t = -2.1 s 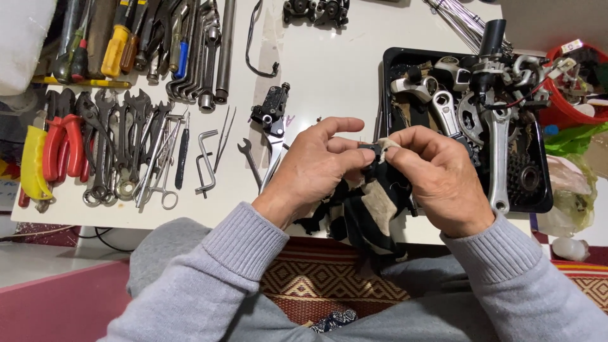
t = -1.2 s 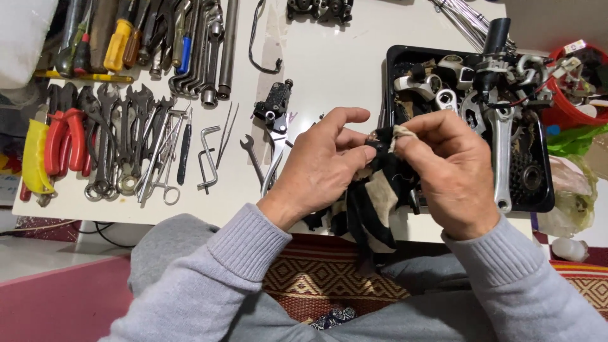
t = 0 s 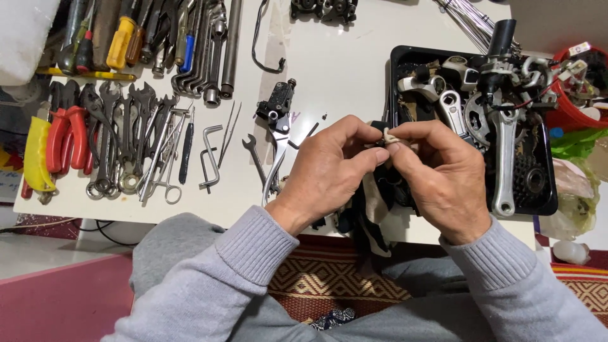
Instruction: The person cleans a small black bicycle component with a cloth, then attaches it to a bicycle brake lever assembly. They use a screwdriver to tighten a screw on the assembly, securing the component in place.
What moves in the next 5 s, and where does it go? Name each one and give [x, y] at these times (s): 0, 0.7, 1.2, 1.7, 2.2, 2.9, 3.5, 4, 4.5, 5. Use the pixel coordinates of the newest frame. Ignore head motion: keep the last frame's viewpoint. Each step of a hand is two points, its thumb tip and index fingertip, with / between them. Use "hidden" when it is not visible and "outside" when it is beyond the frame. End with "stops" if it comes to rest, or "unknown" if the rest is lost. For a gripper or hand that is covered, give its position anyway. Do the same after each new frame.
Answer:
small black plastic component: [382, 143] [389, 147] [389, 144] [390, 151] [391, 154] [390, 149] [390, 156] [388, 137] [391, 144] [392, 144]
left hand: [381, 155]/[379, 150] [389, 163]/[394, 143] [388, 164]/[392, 135] [388, 167]/[399, 143] [391, 172]/[398, 150] [389, 165]/[391, 147] [390, 169]/[399, 149] [378, 137]/[384, 136] [390, 156]/[389, 147] [386, 154]/[389, 152]
right hand: [396, 150]/[393, 137] [408, 153]/[406, 136] [409, 152]/[410, 136] [411, 149]/[410, 135] [411, 153]/[409, 139] [404, 157]/[402, 143] [413, 150]/[405, 138] [407, 148]/[405, 132] [399, 154]/[396, 145] [401, 162]/[397, 153]

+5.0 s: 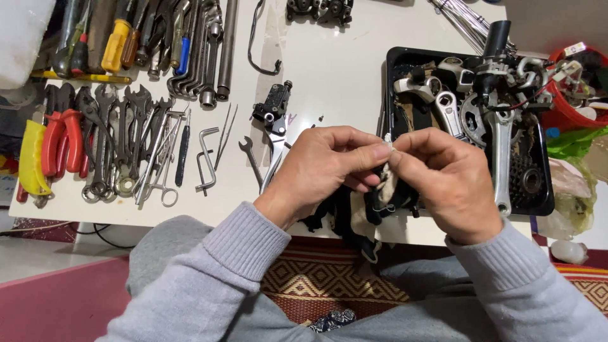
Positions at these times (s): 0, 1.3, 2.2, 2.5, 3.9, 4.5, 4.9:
small black plastic component: [388, 144] [358, 131] [360, 151] [358, 158] [380, 128] [385, 129] [395, 129]
black and silver brake lever assembly: [275, 127] [275, 127] [275, 127] [275, 127] [274, 119] [279, 111] [334, 133]
left hand: [382, 154]/[385, 153] [350, 123]/[363, 134] [353, 140]/[360, 152] [350, 141]/[352, 166] [282, 138]/[262, 91] [292, 116]/[277, 83] [329, 111]/[337, 122]
right hand: [397, 162]/[393, 154] [385, 155]/[382, 120] [367, 164]/[363, 134] [362, 172]/[367, 153] [391, 139]/[382, 113] [398, 140]/[388, 114] [407, 138]/[396, 110]

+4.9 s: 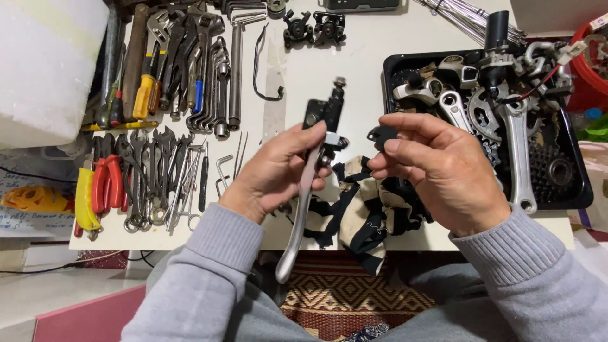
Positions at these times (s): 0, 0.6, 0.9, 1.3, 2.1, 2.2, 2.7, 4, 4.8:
small black plastic component: [383, 137] [378, 138] [375, 142] [370, 144] [359, 153] stops
black and silver brake lever assembly: [319, 147] [318, 158] [314, 160] [317, 162] [326, 163] [327, 164] [333, 168] stops
left hand: [317, 128]/[329, 136] [306, 109]/[339, 136] [305, 109]/[337, 132] [309, 111]/[341, 136] [325, 121]/[348, 137] [325, 122]/[347, 138] [328, 125]/[350, 144] [332, 130]/[346, 150] [337, 130]/[356, 149]
right hand: [394, 144]/[383, 118] [390, 144]/[382, 126] [388, 145]/[377, 128] [386, 145]/[373, 121] [370, 170]/[359, 136] [368, 169]/[357, 139] [368, 152]/[361, 138] [372, 157]/[367, 133] [373, 153]/[363, 136]

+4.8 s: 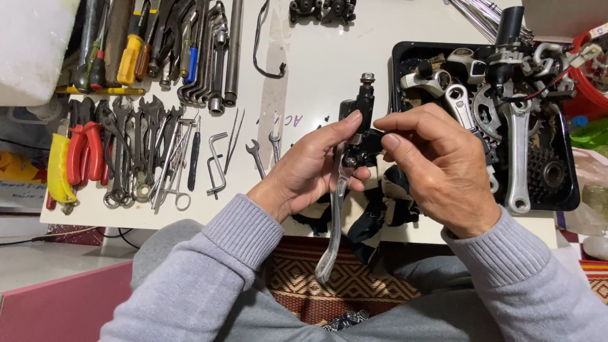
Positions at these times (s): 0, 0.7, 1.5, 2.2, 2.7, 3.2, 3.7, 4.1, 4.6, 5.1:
small black plastic component: [371, 142] [366, 145] [365, 143] [360, 144] [358, 143] [358, 146] [365, 145] [361, 140] stops
left hand: [352, 116]/[369, 137] [357, 123]/[366, 142] [349, 129]/[356, 142] [343, 133]/[363, 130] [342, 134]/[373, 124] [341, 137]/[371, 121] [348, 131]/[368, 133] [342, 110]/[365, 118] [346, 125]/[337, 103] [342, 118]/[352, 108]
right hand: [389, 143]/[380, 125] [376, 152]/[377, 135] [371, 153]/[386, 112] [367, 162]/[369, 119] [373, 157]/[371, 128] [369, 159]/[366, 131] [375, 153]/[371, 129] [373, 146]/[372, 132] [372, 145]/[371, 134] [370, 148]/[367, 117]

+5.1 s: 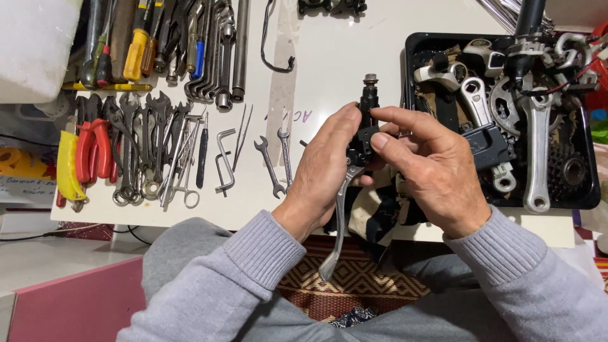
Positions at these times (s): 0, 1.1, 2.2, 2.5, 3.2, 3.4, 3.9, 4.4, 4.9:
small black plastic component: [369, 140] [373, 143] [370, 136] [369, 134] [376, 135] [377, 136] [396, 118] [408, 112] [385, 133]
black and silver brake lever assembly: [356, 158] [358, 159] [354, 153] [355, 154] [357, 153] [358, 153] [360, 149] [366, 146] [366, 146]
left hand: [352, 115]/[361, 104] [362, 125]/[377, 114] [348, 121]/[356, 105] [363, 139]/[377, 113] [365, 140]/[352, 105] [368, 144]/[350, 105] [362, 141]/[357, 98] stops
right hand: [380, 146]/[377, 114] [381, 147]/[376, 125] [376, 153]/[374, 113] [376, 153]/[375, 113] [374, 153]/[375, 111] [372, 159]/[368, 125] [398, 144]/[391, 104] [427, 124]/[412, 94] [393, 152]/[392, 115]

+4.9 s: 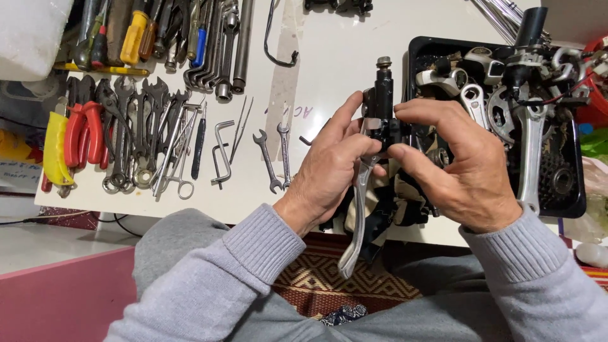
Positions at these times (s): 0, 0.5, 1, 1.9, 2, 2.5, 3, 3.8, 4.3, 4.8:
small black plastic component: [393, 132] [391, 135] [391, 139] [385, 139] [387, 139] [381, 138] [375, 145] [289, 55] [287, 59] [276, 55]
black and silver brake lever assembly: [371, 144] [373, 146] [374, 150] [371, 155] [372, 155] [370, 153] [368, 159] [287, 87] [282, 85] [275, 82]
tiny black screw: [339, 111] [339, 111] [339, 111] [339, 111] [339, 111] [339, 111] [339, 111] [339, 111] [331, 101] [320, 87]
left hand: [371, 142]/[361, 94] [373, 146]/[364, 96] [375, 149]/[366, 102] [379, 143]/[357, 109] [380, 144]/[356, 110] [383, 143]/[358, 105] [379, 153]/[366, 110] [286, 55]/[288, 56] [280, 55]/[282, 53] [267, 52]/[275, 54]
right hand: [400, 152]/[401, 115] [389, 149]/[397, 118] [386, 154]/[390, 125] [397, 155]/[397, 122] [394, 155]/[397, 124] [395, 155]/[395, 114] [395, 163]/[399, 112] [365, 121]/[362, 119] [339, 104]/[337, 105] [343, 99]/[343, 100]

